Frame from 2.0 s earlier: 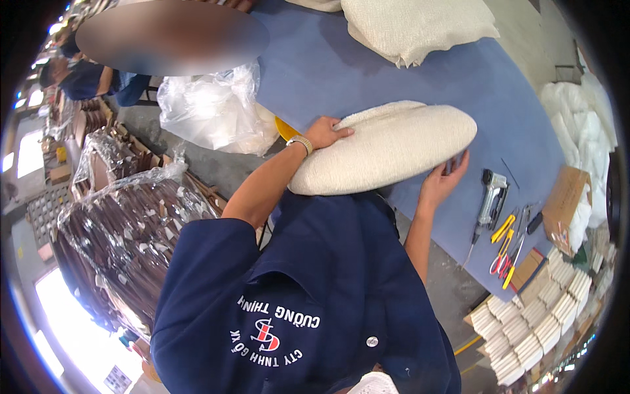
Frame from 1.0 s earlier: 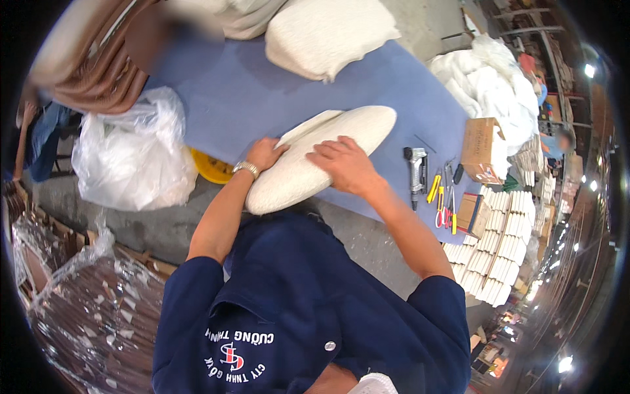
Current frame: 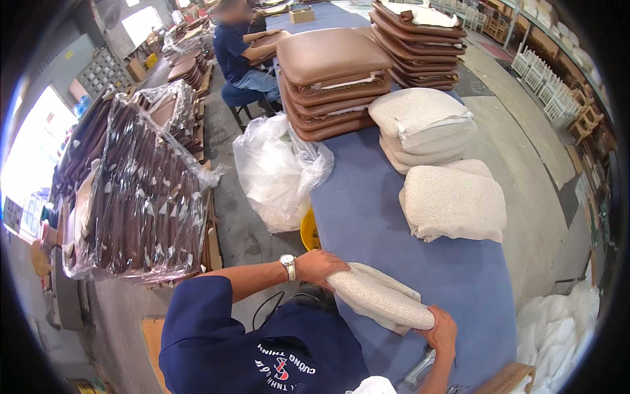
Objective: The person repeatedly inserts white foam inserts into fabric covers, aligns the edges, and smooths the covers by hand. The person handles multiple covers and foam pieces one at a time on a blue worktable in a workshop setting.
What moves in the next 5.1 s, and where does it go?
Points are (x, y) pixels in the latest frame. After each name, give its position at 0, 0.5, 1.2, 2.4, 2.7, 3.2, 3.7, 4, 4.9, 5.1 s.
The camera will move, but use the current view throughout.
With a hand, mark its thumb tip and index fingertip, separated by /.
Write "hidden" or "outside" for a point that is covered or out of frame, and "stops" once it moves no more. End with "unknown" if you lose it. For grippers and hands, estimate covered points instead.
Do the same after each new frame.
cream fabric-covered cushion: (380, 297) (381, 291) (371, 279) (360, 294) stops
left hand: (334, 289)/(349, 268) (323, 270)/(338, 250) (391, 307)/(408, 289) (340, 314)/(355, 294) (357, 298)/(363, 281) (358, 297)/(361, 281) (343, 279)/(342, 269) (330, 266)/(331, 259) (353, 291)/(354, 283) (342, 273)/(339, 268)
right hand: (415, 333)/(429, 308) (425, 319)/(433, 304) (413, 318)/(427, 300) (368, 312)/(374, 296) (373, 305)/(379, 291) (372, 296)/(378, 291) (381, 300)/(376, 293) (408, 316)/(404, 309) (376, 301)/(373, 296) (394, 309)/(391, 306)

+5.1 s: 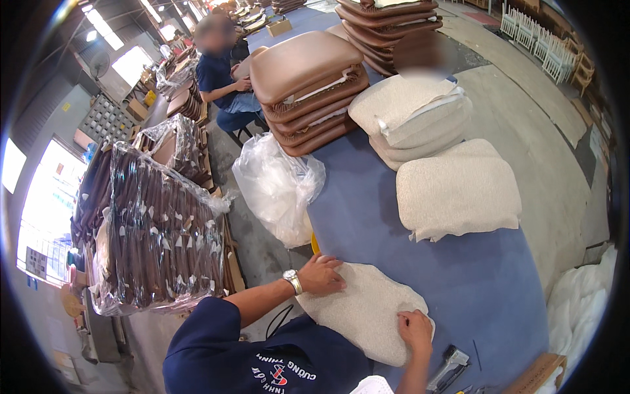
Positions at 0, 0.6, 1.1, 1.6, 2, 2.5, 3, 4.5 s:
cream fabric-covered cushion: (367, 310) (365, 308) (363, 310) (399, 308) (401, 284) (402, 283) (408, 299) (387, 299)
left hand: (342, 289)/(341, 283) (356, 300)/(357, 295) (301, 259)/(308, 261) (338, 297)/(341, 286) (366, 291)/(390, 257) (376, 291)/(396, 259) (393, 319)/(409, 282) (337, 289)/(354, 268)
right hand: (401, 319)/(399, 316) (390, 311)/(389, 309) (435, 344)/(436, 336) (485, 297)/(470, 287) (438, 301)/(443, 308) (421, 299)/(421, 301) (444, 294)/(434, 296) (397, 328)/(394, 331)

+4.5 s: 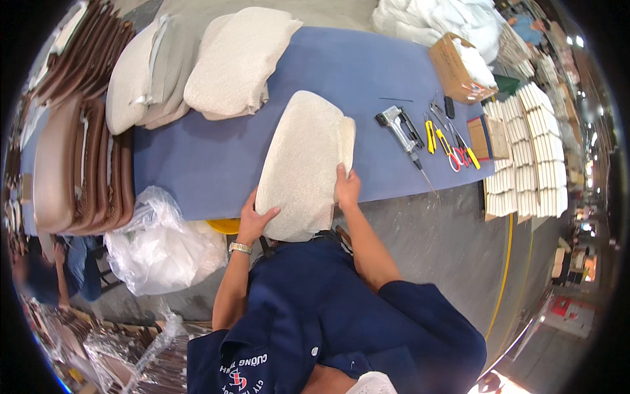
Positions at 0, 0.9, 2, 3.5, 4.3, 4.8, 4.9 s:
cream fabric-covered cushion: (305, 165) (296, 169) (317, 156) (322, 147) (319, 143) (332, 143) (332, 144)
left hand: (278, 211)/(261, 189) (320, 165)/(312, 142) (226, 219)/(233, 201) (325, 154)/(299, 133) (312, 153)/(287, 128) (325, 169)/(307, 133) (322, 167)/(304, 133)
right hand: (339, 166)/(341, 171) (335, 158)/(330, 168) (375, 108)/(363, 108) (367, 129)/(369, 129) (353, 141)/(344, 154) (356, 141)/(349, 158) (354, 144)/(349, 160)

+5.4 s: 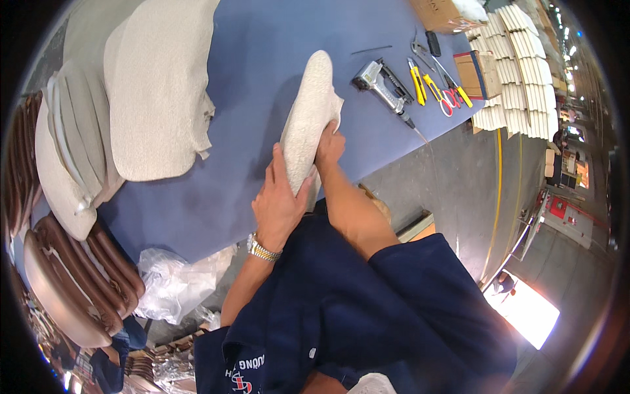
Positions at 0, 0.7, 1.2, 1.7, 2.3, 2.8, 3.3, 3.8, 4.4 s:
cream fabric-covered cushion: (309, 126) (320, 155) (310, 155) (299, 156) stops
left hand: (309, 184)/(275, 147) (293, 159)/(282, 154) (292, 124)/(276, 114) (287, 127)/(277, 114) (285, 127)/(276, 116) (284, 124)/(275, 112) (284, 127)/(280, 116) stops
right hand: (333, 119)/(328, 132) (329, 128)/(328, 141) (328, 126)/(323, 138) (329, 126)/(322, 139) (331, 125)/(323, 140) (327, 134)/(315, 145) (327, 131)/(313, 144) stops

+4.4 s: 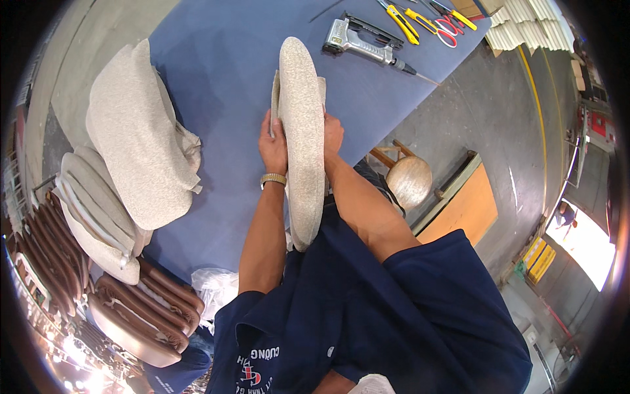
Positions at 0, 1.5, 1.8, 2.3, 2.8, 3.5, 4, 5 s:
cream fabric-covered cushion: (302, 141) (310, 139) (316, 139) (310, 139) (305, 141) (303, 141) (299, 142) (284, 142)

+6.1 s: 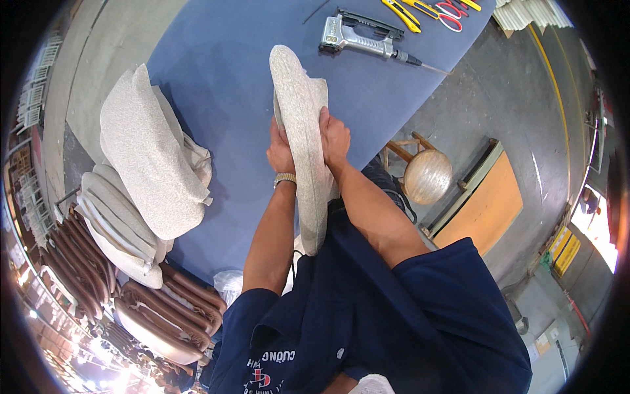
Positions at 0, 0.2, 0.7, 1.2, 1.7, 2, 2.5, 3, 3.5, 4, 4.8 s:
cream fabric-covered cushion: (304, 146) (304, 147) (302, 146) (312, 144) (314, 144) (313, 144) (314, 143) (315, 143) (301, 138) (297, 146) (296, 113)
left hand: (283, 125)/(275, 115) (285, 125)/(276, 114) (299, 132)/(276, 116) (287, 124)/(278, 114) (287, 125)/(279, 116) (287, 124)/(278, 115) (287, 124)/(278, 114) (286, 124)/(277, 114) (259, 110)/(250, 100) (288, 84)/(261, 65) (312, 146)/(263, 127)
right hand: (323, 109)/(321, 124) (323, 109)/(321, 123) (328, 108)/(324, 124) (327, 107)/(325, 125) (328, 107)/(327, 126) (328, 107)/(327, 125) (327, 107)/(326, 124) (328, 108)/(327, 124) (336, 77)/(333, 72) (295, 66)/(276, 58) (263, 52)/(264, 71)

